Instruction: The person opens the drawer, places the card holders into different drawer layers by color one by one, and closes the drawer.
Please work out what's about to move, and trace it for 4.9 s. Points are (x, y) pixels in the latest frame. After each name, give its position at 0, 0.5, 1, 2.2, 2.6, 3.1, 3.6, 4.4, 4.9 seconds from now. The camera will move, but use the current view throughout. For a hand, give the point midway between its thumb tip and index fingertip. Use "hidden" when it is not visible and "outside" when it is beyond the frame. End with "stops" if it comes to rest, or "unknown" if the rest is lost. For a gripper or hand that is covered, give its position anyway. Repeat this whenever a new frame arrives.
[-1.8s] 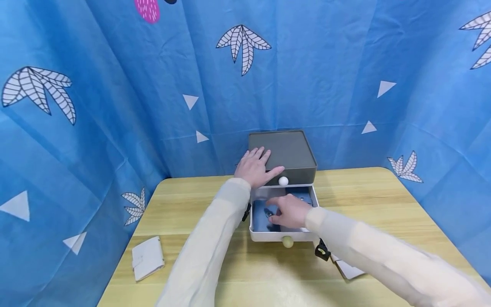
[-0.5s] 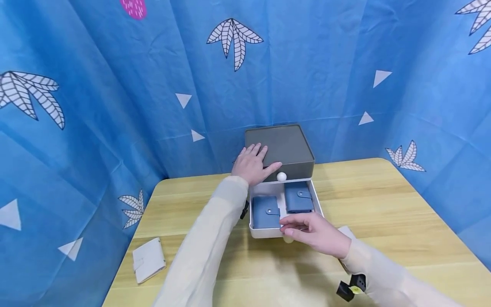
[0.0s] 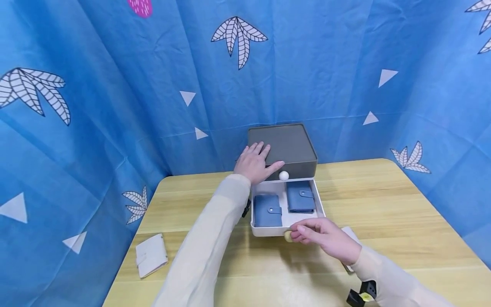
white drawer with yellow knob: (287, 210) (287, 210) (287, 210) (289, 208) (289, 207) (287, 203) (286, 198) (285, 191) (283, 187)
right hand: (291, 230) (298, 241) (288, 249) (283, 241) (284, 237) (281, 227) (278, 217) (277, 202) (277, 196)

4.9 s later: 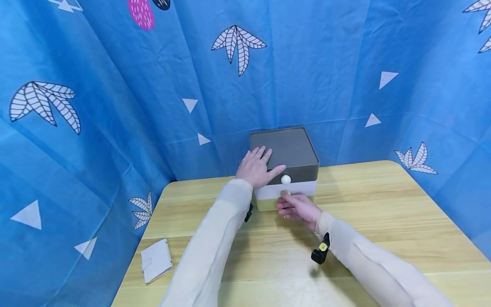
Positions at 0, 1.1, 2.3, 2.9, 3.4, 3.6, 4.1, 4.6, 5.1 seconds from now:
yellow-green drawer with dark knob: (270, 205) (270, 205) (270, 205) (270, 205) (286, 202) (286, 202) (285, 202) (285, 202) (287, 207)
right hand: (279, 198) (281, 213) (284, 208) (281, 209) (281, 210) (280, 210) (280, 210) (280, 211) (281, 219)

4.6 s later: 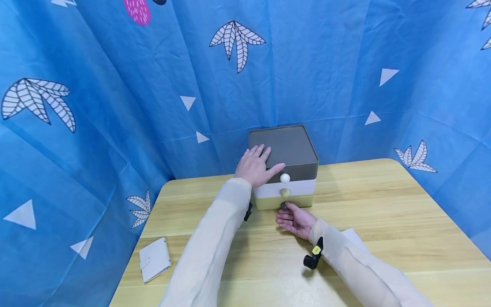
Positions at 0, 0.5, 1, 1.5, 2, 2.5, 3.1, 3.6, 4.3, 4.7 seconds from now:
yellow-green drawer with dark knob: (284, 202) (286, 208) (286, 210) (287, 213) (287, 215) (288, 217) stops
right hand: (279, 210) (280, 218) (282, 225) (282, 232) (283, 237) (284, 240) (284, 242) (288, 242) (310, 228) (330, 214)

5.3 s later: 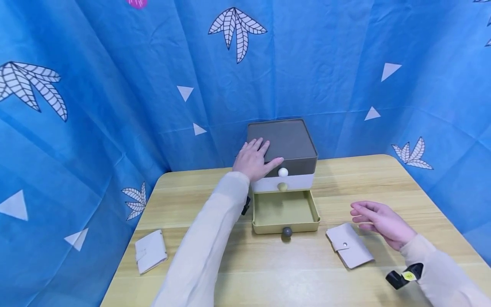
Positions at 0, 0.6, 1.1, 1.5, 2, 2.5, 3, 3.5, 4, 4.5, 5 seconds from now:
white card holder with snap: (349, 246) (349, 246) (349, 246) (358, 246) (356, 249) (357, 250) (356, 242) (356, 235) (357, 219) (349, 212) (335, 208)
right hand: (351, 206) (350, 221) (345, 235) (345, 244) (342, 245) (343, 241) (343, 234) (343, 232) (347, 219) (343, 212) (332, 207)

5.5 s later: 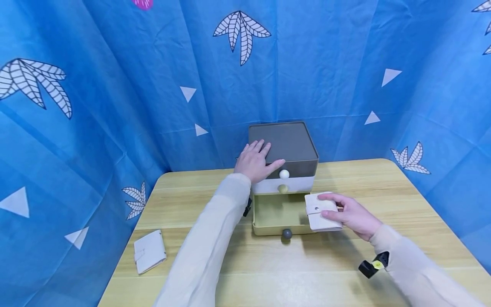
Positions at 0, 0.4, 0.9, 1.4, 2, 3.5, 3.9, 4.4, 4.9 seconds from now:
white card holder with snap: (323, 211) (312, 210) (300, 209) (290, 210) (280, 212) (265, 214) stops
right hand: (317, 206) (306, 205) (295, 203) (286, 206) (276, 207) (262, 213) (262, 213) (262, 213) (266, 213)

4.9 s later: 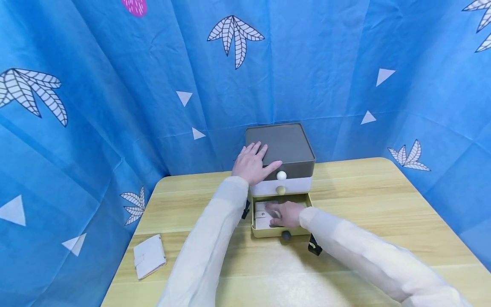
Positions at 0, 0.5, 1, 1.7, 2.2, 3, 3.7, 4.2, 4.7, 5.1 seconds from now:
right hand: (265, 215) (268, 213) (278, 197) (288, 161) (286, 146) unknown

